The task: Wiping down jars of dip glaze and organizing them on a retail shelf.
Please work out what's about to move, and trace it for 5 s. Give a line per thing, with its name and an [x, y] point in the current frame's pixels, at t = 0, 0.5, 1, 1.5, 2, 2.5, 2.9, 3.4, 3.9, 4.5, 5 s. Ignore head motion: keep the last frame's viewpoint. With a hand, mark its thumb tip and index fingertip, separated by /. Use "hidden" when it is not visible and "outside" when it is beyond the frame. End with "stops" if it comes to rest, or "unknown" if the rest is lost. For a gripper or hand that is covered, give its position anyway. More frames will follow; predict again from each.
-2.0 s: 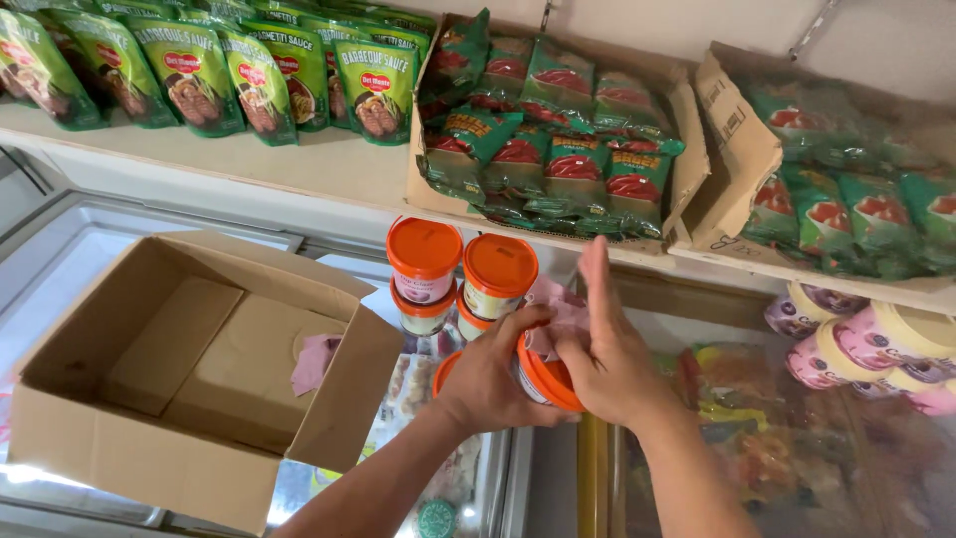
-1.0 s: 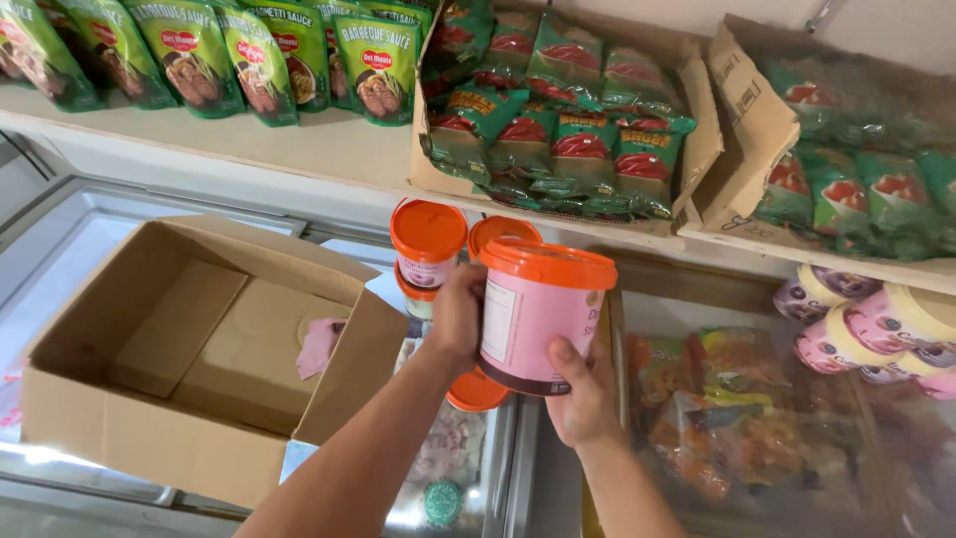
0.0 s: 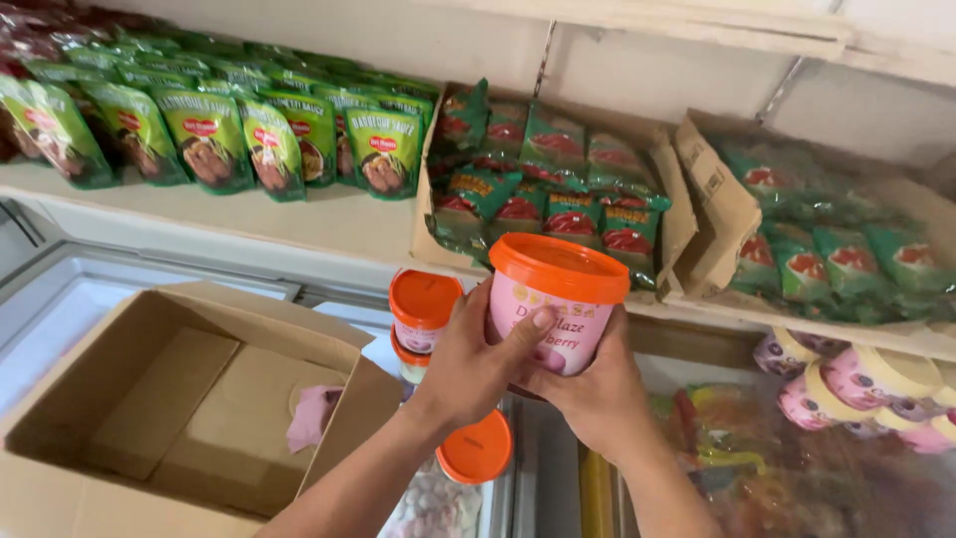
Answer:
pink strawberry glaze tub with orange lid: [553, 306] outside outside outside outside outside outside outside hidden hidden hidden
cream tiramisu glaze tub with orange lid: [475, 448] [475, 448] [475, 448] [475, 448] [475, 448] [475, 448] [475, 448] [475, 448] [475, 448] [470, 412] [485, 408]
pink wiping cloth: hidden hidden outside outside outside outside outside outside [486, 401] [491, 394] [485, 404]
left hand: [543, 309]/[525, 285] [501, 1]/outside outside [409, 10]/outside [406, 10]/outside [408, 18]/outside [412, 15]/outside [429, 10]/outside [468, 431]/[460, 388] [481, 449]/[458, 415] [420, 338]/[398, 343]
right hand: [511, 365]/[573, 282] [449, 76]/outside outside outside outside outside outside [439, 164]/[496, 56] [493, 416]/[488, 375] [489, 402]/[489, 381] [490, 414]/[490, 386]

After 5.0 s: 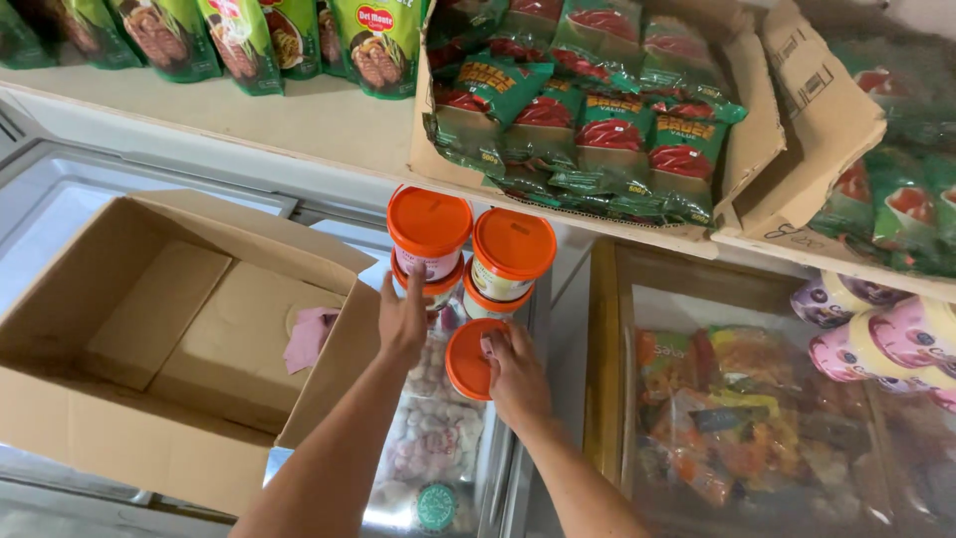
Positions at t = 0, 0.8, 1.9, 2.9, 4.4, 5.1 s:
pink strawberry glaze tub with orange lid: [429, 236] [475, 327] [491, 338] [503, 335] [523, 366] [536, 314]
pink wiping cloth: [488, 345] [557, 331] [519, 285] [480, 339] [581, 357] [576, 372]
left hand: [422, 270]/[399, 273] [463, 349]/[450, 322] [514, 383]/[486, 312] [501, 367]/[479, 323] [502, 360]/[529, 344] [558, 340]/[507, 267]
right hand: [492, 357]/[495, 327] [563, 320]/[549, 316] [510, 307]/[517, 298] [485, 359]/[487, 351] [586, 290]/[539, 298] [604, 307]/[576, 281]

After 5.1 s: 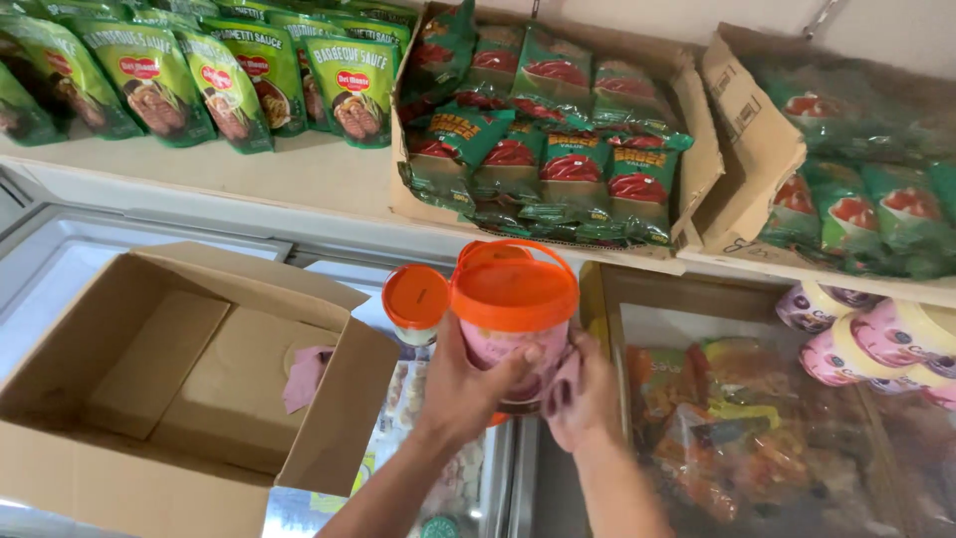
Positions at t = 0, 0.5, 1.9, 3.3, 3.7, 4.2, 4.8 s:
pink strawberry glaze tub with orange lid: [514, 329] [517, 355] [545, 275] outside outside outside outside
pink wiping cloth: [562, 383] [601, 327] hidden hidden hidden hidden hidden
left hand: [534, 351]/[485, 287] [529, 354]/[513, 306] [480, 247]/[539, 166] outside outside outside outside
right hand: [582, 319]/[555, 297] [583, 315]/[563, 328] [656, 231]/[611, 174] outside outside outside outside

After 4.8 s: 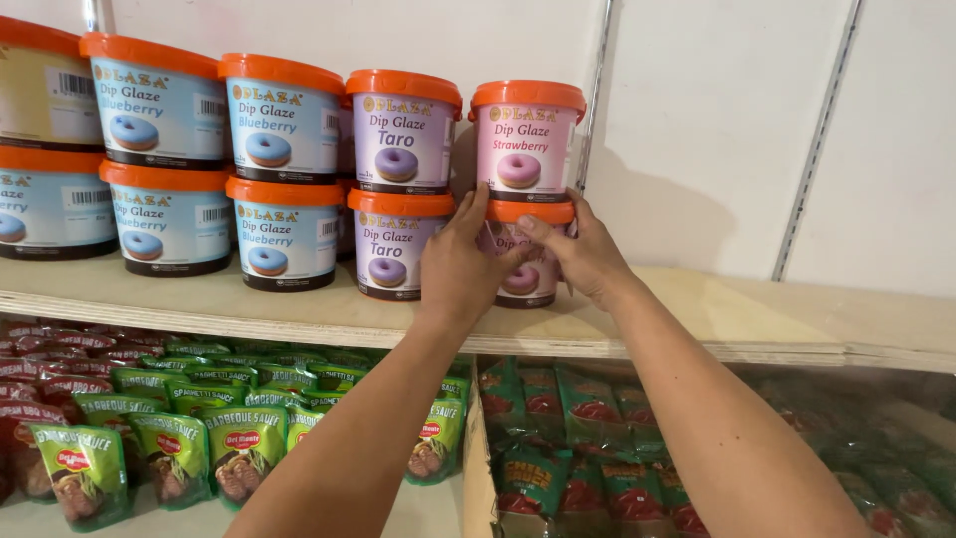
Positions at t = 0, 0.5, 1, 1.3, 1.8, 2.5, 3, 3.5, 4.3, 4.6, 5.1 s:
pink wiping cloth: hidden hidden hidden [567, 313] outside outside outside outside outside outside outside
left hand: [531, 252]/[476, 180] [528, 255]/[468, 183] [520, 256]/[469, 180] [533, 239]/[480, 179] outside outside outside outside outside outside outside
right hand: [525, 220]/[540, 191] [520, 225]/[564, 176] [516, 228]/[567, 180] [576, 299]/[577, 266] outside outside outside outside outside outside outside

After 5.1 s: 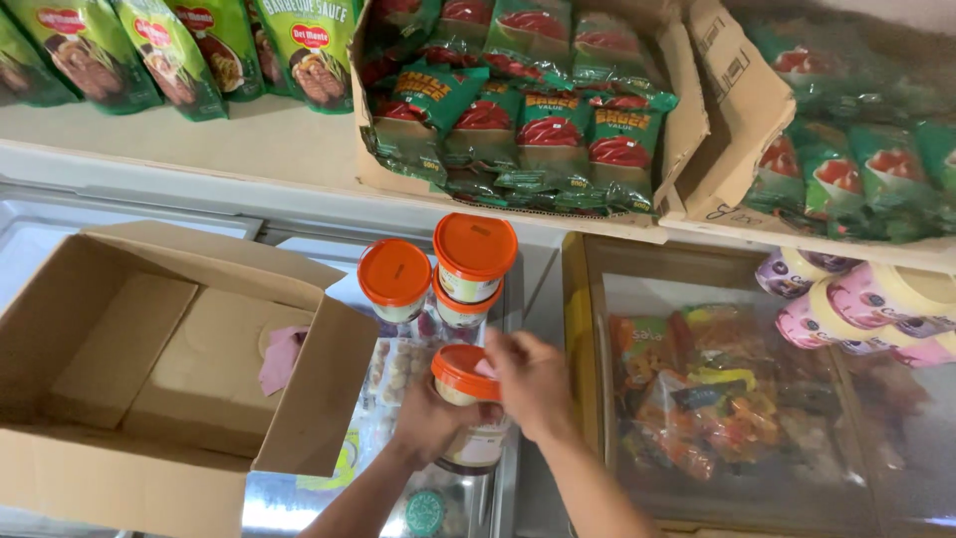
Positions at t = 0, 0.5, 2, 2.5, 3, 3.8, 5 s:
cream tiramisu glaze tub with orange lid: [472, 407] [476, 378] [498, 321] [708, 6] outside outside outside
pink wiping cloth: [487, 366] hidden [552, 330] [776, 76] outside outside hidden
left hand: [490, 413]/[468, 355] [487, 383]/[472, 337] [501, 321]/[481, 275] [617, 70]/[597, 16] outside outside outside
right hand: [491, 337]/[488, 356] [537, 317]/[477, 334] [524, 326]/[549, 282] [598, 130]/outside outside outside outside

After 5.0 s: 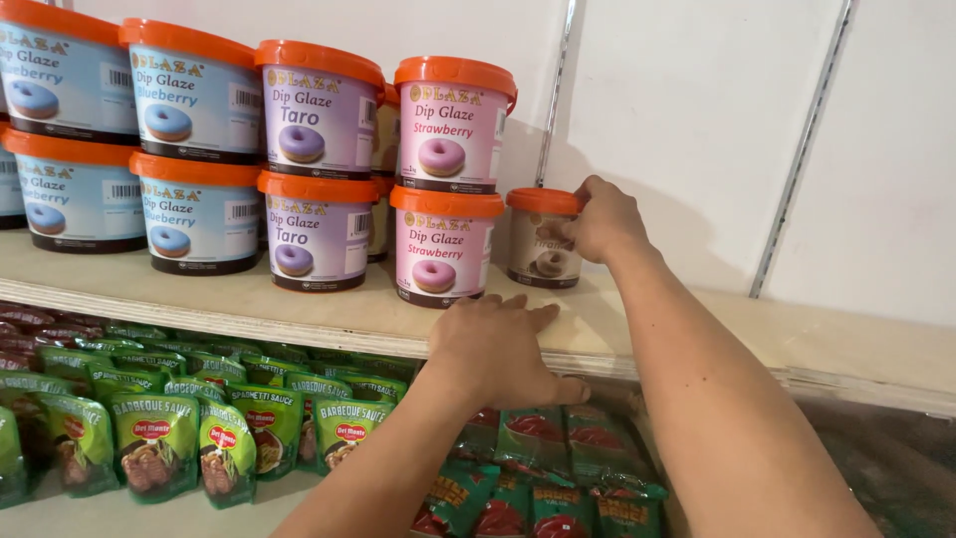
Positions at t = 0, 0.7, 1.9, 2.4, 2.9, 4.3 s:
pink wiping cloth: hidden hidden hidden [573, 237] [574, 300] outside
left hand: [578, 400]/[547, 305] [573, 394]/[543, 307] [580, 395]/[547, 308] [579, 393]/[543, 307] [578, 368]/[551, 330] outside
right hand: [551, 234]/[579, 207] [534, 241]/[581, 205] [549, 224]/[576, 203] [556, 240]/[597, 229] [580, 323]/[572, 314] outside

